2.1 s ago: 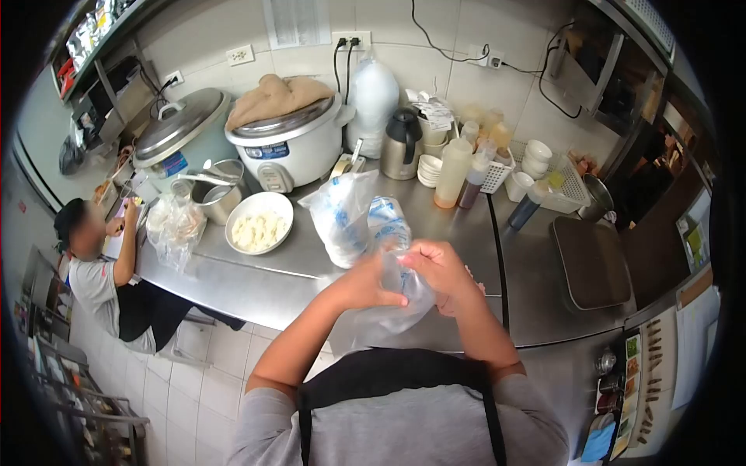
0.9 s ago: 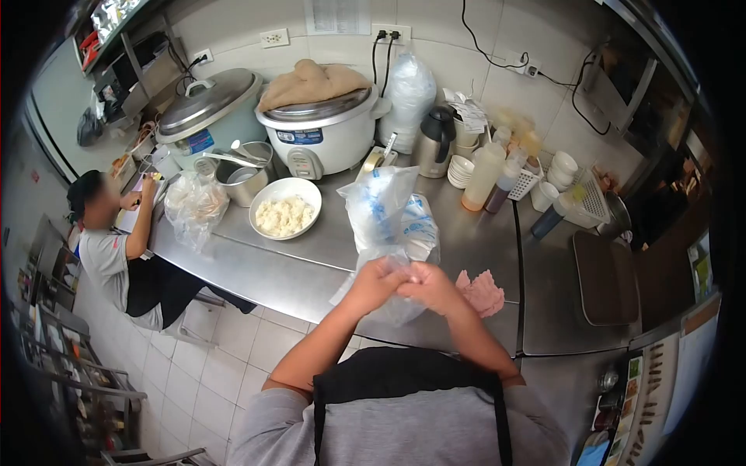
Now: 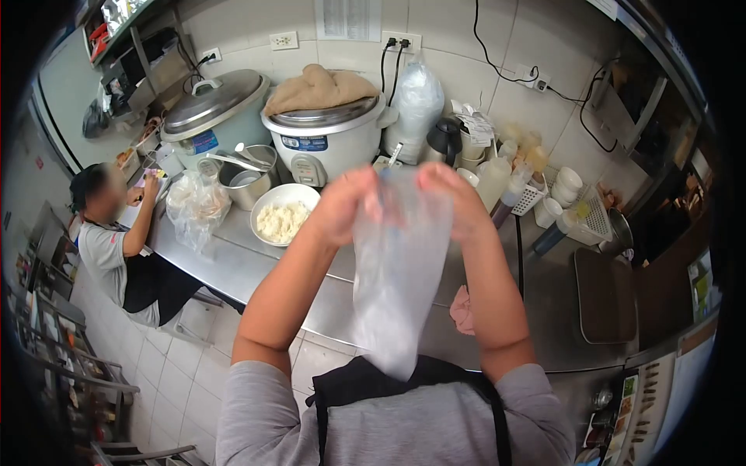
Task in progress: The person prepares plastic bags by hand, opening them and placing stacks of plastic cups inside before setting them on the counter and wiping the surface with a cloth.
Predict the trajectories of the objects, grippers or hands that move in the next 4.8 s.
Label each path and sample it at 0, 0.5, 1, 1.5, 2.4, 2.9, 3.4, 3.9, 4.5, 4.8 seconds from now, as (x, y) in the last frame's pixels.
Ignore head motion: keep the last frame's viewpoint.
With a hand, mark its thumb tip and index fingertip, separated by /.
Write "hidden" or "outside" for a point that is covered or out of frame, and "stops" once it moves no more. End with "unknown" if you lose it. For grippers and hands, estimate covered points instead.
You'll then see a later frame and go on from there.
clear plastic bag with blue print: (396, 268) (363, 187) (380, 231) (376, 208) (375, 214) stops
pink cloth: (462, 310) (462, 310) (462, 310) (462, 310) hidden hidden (498, 306) stops
left hand: (360, 178)/(373, 205) (351, 207)/(363, 206) (356, 224)/(363, 226) (389, 241)/(367, 201) unknown
right hand: (423, 172)/(417, 175) (386, 199)/(381, 199) (385, 227)/(388, 219) (382, 222)/(387, 195) unknown

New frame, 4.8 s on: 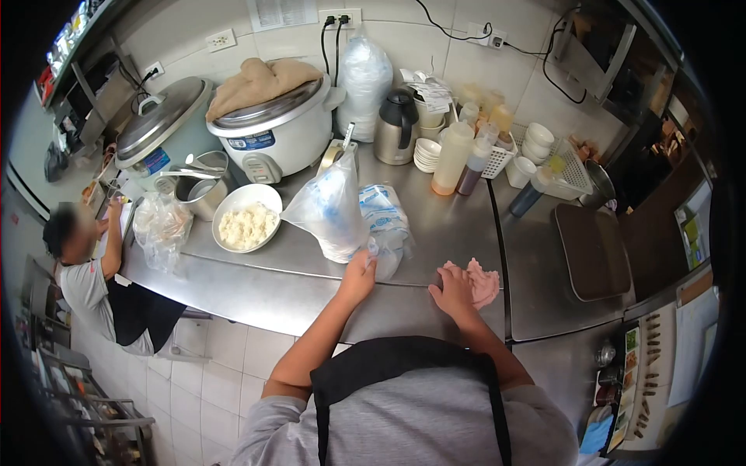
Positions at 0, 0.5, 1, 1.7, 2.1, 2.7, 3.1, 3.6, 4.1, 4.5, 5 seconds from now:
clear plastic bag with blue print: (388, 247) (381, 285) (345, 295) (360, 300) (342, 283) (347, 298) (338, 306) (310, 223) (318, 235) (346, 268) (328, 308)
left hand: (375, 259)/(375, 254) (363, 269)/(365, 262) (315, 250)/(306, 248) (327, 253)/(330, 262) (358, 342)/(352, 334) (355, 268)/(357, 281) (357, 285)/(350, 262) (277, 209)/(294, 194) (302, 226)/(313, 221) (317, 231)/(317, 225) (332, 257)/(321, 238)
right hand: (435, 283)/(442, 264) (388, 273)/(383, 240) (380, 270)/(386, 276) (396, 281)/(398, 289) (403, 276)/(409, 276) (407, 269)/(416, 258) (372, 297)/(373, 291) (338, 162)/(335, 163) (344, 196)/(344, 203) (356, 204)/(358, 208) (344, 275)/(353, 279)

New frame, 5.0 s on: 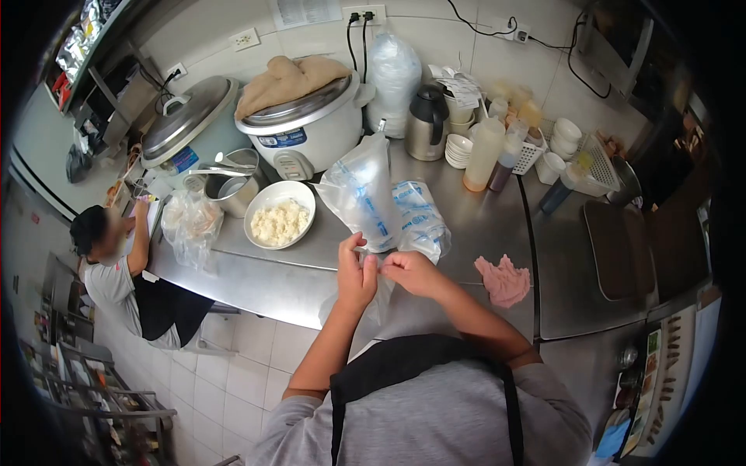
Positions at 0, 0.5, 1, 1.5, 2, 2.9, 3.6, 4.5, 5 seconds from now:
clear plastic bag with blue print: (364, 305) (370, 315) (414, 311) (425, 307) (385, 257) (370, 211) (357, 200) (355, 197) (359, 209)
left hand: (369, 254)/(358, 235) (403, 287)/(412, 277) (434, 295)/(435, 294) (416, 267)/(409, 268) (362, 204)/(361, 213) (349, 211)/(362, 206) (343, 223)/(351, 218) (351, 216)/(351, 211) (318, 215)/(341, 213)
right hand: (380, 272)/(389, 276) (404, 284)/(412, 281) (433, 269)/(435, 274) (444, 271)/(440, 276) (441, 215)/(439, 220) (384, 194)/(382, 204) (398, 206)/(395, 209) (389, 201)/(389, 197) (340, 188)/(350, 181)

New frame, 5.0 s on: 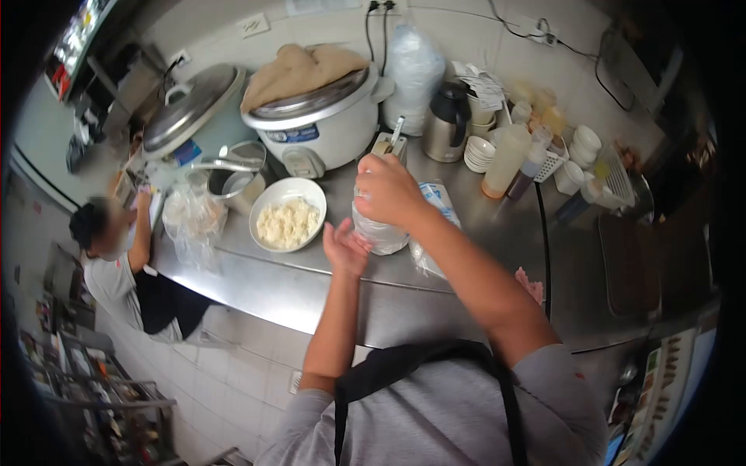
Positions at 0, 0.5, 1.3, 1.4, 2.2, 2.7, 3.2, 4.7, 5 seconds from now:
clear plastic bag with blue print: (379, 221) (363, 213) (352, 226) (351, 226) (352, 230) (360, 239) (357, 245) (365, 228) (365, 228)
left hand: (331, 221)/(355, 219) (338, 231)/(351, 233) (335, 233)/(341, 235) (342, 239)/(346, 239) (335, 240)/(341, 241) (348, 242)/(352, 242) (341, 250)/(351, 250) (401, 304)/(396, 292) (434, 298)/(439, 280)
right hand: (359, 198)/(369, 190) (353, 192)/(359, 173) (353, 201)/(346, 181) (352, 202)/(349, 180) (356, 204)/(353, 186) (351, 205)/(362, 197) (352, 218)/(361, 215) (431, 270)/(435, 263) (437, 264)/(443, 263)

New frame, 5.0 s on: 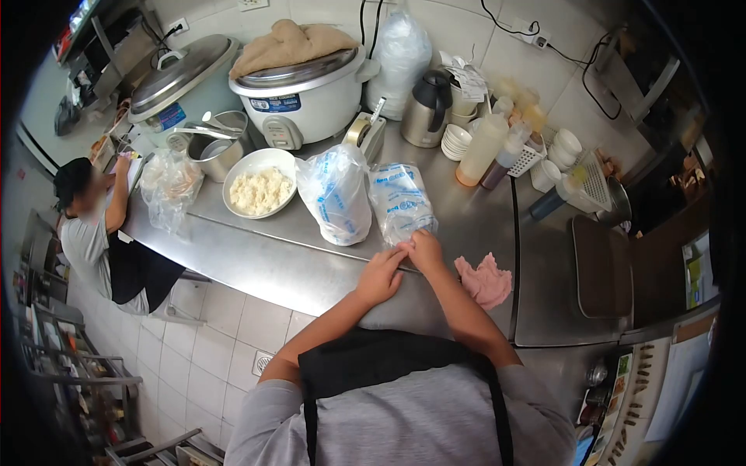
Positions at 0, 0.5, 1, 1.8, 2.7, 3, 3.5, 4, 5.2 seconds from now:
clear plastic bag with blue print: hidden (443, 237) (428, 277) (319, 274) (341, 284) (327, 277) (299, 311) (342, 297) (333, 199)
left hand: (399, 273)/(405, 255) (414, 246)/(406, 230) (416, 261)/(413, 231) (372, 277)/(360, 263) (361, 271)/(359, 277) (340, 263)/(340, 272) (249, 277)/(233, 265) (335, 260)/(335, 265) (310, 193)/(317, 188)
right hand: (405, 241)/(411, 241) (460, 251)/(455, 251) (465, 265)/(461, 260) (380, 280)/(391, 279) (378, 276)/(386, 279) (376, 274)/(384, 262) (372, 279)/(371, 276) (387, 218)/(383, 220) (359, 181)/(353, 179)

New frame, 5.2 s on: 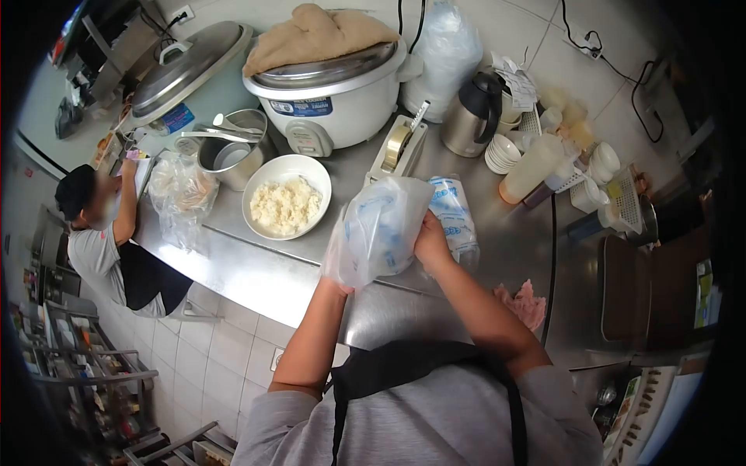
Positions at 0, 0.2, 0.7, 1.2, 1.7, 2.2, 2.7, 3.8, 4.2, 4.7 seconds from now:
clear plastic bag with blue print: (375, 231) (378, 227) (320, 253) (381, 352) (411, 350) (417, 340) (374, 293) (398, 399) (383, 275) (353, 183)
left hand: (349, 224)/(356, 216) (357, 237)/(363, 221) (332, 248)/(339, 234) (388, 299)/(390, 291) (414, 315)/(417, 300) (419, 317)/(413, 291) (432, 333)/(414, 325) (435, 387)/(432, 355) (391, 281)/(402, 268) (357, 204)/(377, 209)
right hand: (407, 211)/(398, 207) (405, 214)/(397, 212) (441, 217)/(451, 210) (387, 334)/(391, 319) (427, 317)/(422, 315) (445, 307)/(445, 305) (427, 315)/(438, 319) (419, 372)/(418, 367) (461, 268)/(450, 266) (403, 188)/(394, 190)

